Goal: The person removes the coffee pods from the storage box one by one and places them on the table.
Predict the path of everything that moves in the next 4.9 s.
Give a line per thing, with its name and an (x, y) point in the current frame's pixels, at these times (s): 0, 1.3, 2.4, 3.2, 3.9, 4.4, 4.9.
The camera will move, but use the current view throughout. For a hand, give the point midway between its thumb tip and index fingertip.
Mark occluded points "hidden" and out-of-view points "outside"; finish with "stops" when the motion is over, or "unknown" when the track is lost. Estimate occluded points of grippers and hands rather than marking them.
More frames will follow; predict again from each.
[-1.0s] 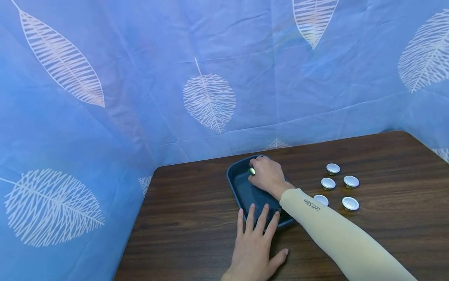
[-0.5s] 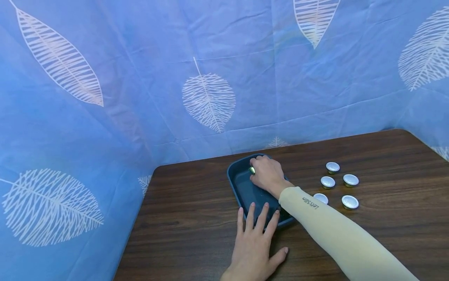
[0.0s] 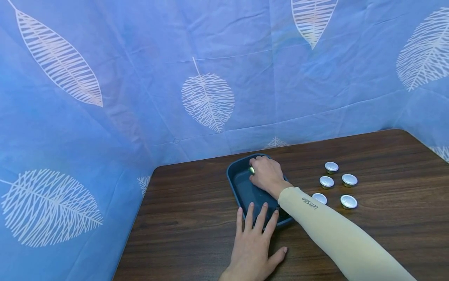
silver-topped coffee pod: (252, 170) (252, 170) (253, 169) (254, 166) (255, 162) (275, 163) (300, 171)
right hand: (255, 169) (257, 169) (259, 173) (260, 173) (260, 166) (280, 168) (307, 178)

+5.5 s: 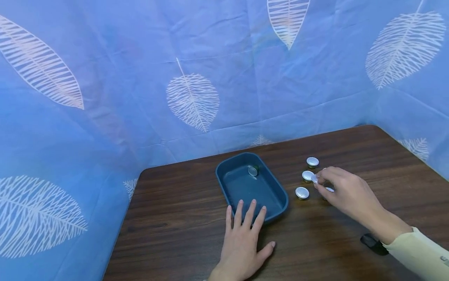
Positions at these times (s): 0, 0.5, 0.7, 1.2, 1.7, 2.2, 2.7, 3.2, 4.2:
silver-topped coffee pod: (316, 179) (346, 183) (350, 186) (348, 189) (349, 189) (349, 189) stops
right hand: (322, 186) (353, 191) (357, 194) (356, 195) (355, 196) (358, 197) (354, 194) (356, 194) (316, 164)

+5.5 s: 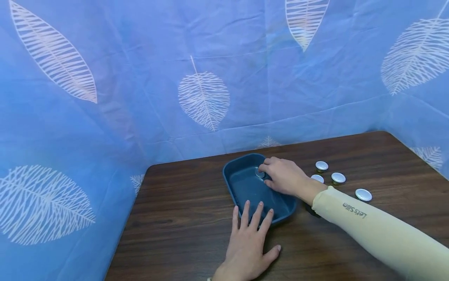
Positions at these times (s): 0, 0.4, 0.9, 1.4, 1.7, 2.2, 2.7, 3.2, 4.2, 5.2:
silver-topped coffee pod: (260, 173) (260, 173) hidden hidden hidden (263, 180) (264, 180) (259, 176) (298, 168) (329, 195)
right hand: (267, 177) (264, 177) (261, 175) (263, 177) (264, 178) (264, 178) (264, 179) (264, 178) (304, 173) (336, 200)

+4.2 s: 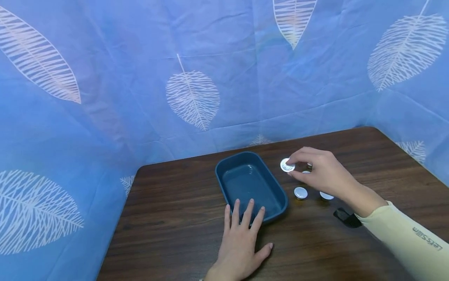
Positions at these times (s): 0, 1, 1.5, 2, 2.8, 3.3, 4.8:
silver-topped coffee pod: (288, 165) (319, 192) (319, 189) (326, 201) (327, 203) (331, 207) (338, 216)
right hand: (294, 171) (325, 197) (328, 195) (333, 206) (334, 207) (336, 212) (341, 220)

